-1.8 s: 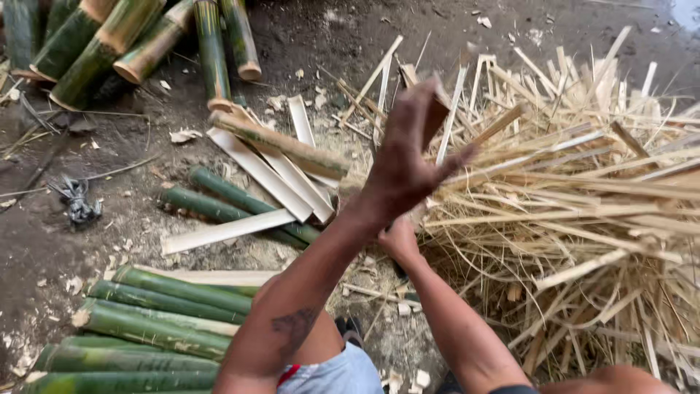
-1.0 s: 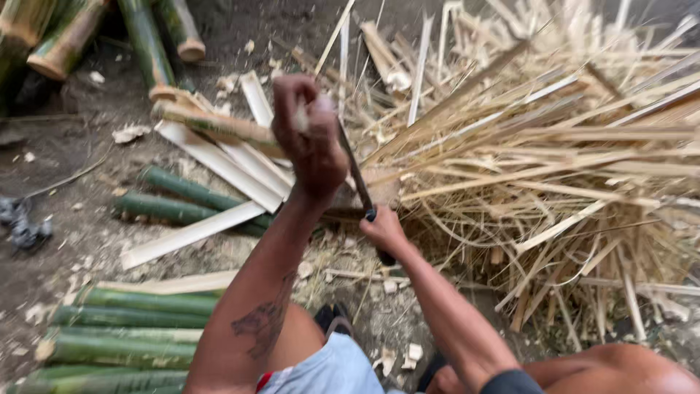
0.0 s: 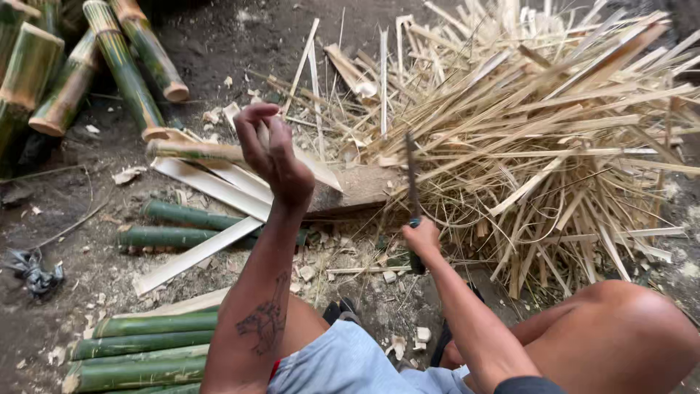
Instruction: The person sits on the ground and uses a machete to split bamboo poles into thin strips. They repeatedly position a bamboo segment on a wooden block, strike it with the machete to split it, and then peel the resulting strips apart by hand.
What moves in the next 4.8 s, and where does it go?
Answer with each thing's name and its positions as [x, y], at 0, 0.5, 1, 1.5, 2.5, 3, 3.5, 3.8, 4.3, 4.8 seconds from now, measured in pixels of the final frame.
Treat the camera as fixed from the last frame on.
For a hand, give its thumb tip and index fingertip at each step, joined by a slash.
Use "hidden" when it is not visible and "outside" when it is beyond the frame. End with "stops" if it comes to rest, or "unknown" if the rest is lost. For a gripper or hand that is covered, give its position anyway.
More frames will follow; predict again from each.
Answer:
machete with black handle: [413, 197] [378, 215] [309, 176] [309, 188] [316, 186] [314, 205] [362, 207] [377, 215] [337, 171] [370, 196]
split bamboo slat: [304, 160] [293, 163] [299, 172] [293, 165] [289, 164] [290, 167] [291, 155] [302, 159] [331, 160] [308, 163]
left hand: [278, 123]/[279, 114] [238, 133]/[239, 146] [242, 144]/[254, 164] [219, 141]/[231, 163] [212, 139]/[230, 156] [213, 138]/[224, 156] [228, 124]/[238, 141] [248, 122]/[249, 135] [293, 135]/[293, 150] [257, 121]/[261, 135]
right hand: [396, 220]/[404, 221] [383, 251]/[390, 240] [332, 239]/[337, 241] [344, 225]/[352, 227] [332, 245]/[341, 245] [341, 237]/[350, 236] [356, 235]/[368, 234] [371, 238]/[381, 240] [354, 237]/[361, 232] [367, 214]/[377, 216]

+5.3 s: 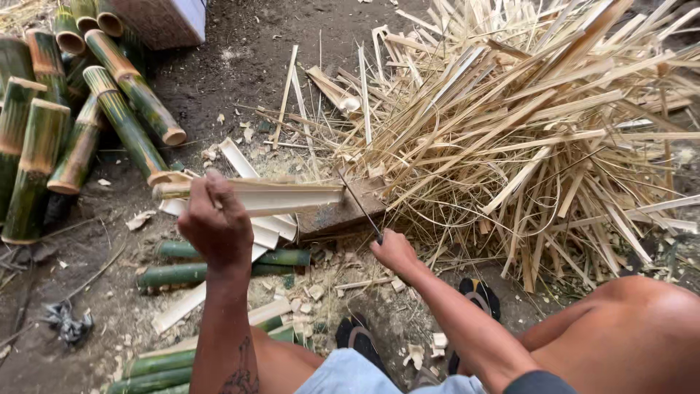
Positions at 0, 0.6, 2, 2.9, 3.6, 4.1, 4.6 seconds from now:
machete with black handle: [363, 210] [315, 210] [304, 186] [354, 210] [333, 195] [363, 228] [371, 235]
split bamboo slat: [279, 197] [285, 203] [268, 176] [257, 176] [277, 170] [283, 175] [281, 150]
left hand: [213, 168]/[226, 184] [259, 181]/[255, 191] [245, 150]/[233, 159] [215, 146]/[208, 156] [248, 133]/[236, 145] [211, 140]/[215, 134] [295, 161]/[288, 146]
right hand: [372, 235]/[379, 238] [363, 265]/[368, 265] [338, 251]/[343, 251] [359, 238]/[367, 240] [347, 240]/[352, 242] [361, 254]/[369, 257] [373, 272]/[378, 263]

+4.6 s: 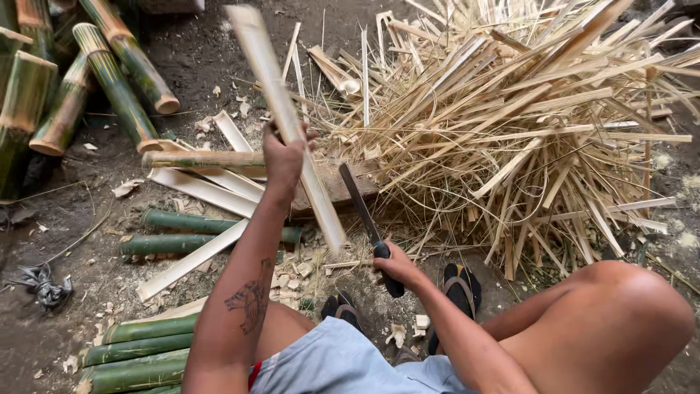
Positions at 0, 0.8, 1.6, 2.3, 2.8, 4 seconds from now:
machete with black handle: [366, 221] [314, 180] [293, 201] [353, 201] [364, 202] [328, 167]
split bamboo slat: [287, 129] [270, 163] [267, 164] [276, 166] [284, 160] [277, 133]
left hand: [299, 141]/[294, 126] [195, 132]/[222, 132] [179, 139]/[203, 139] [192, 128]/[223, 122] [216, 119]/[253, 124] [264, 99]/[228, 92]
right hand: [365, 257]/[371, 249] [330, 230]/[337, 224] [328, 251]/[330, 242] [361, 242]/[363, 234] [370, 238]/[370, 233] [359, 235]/[363, 225]

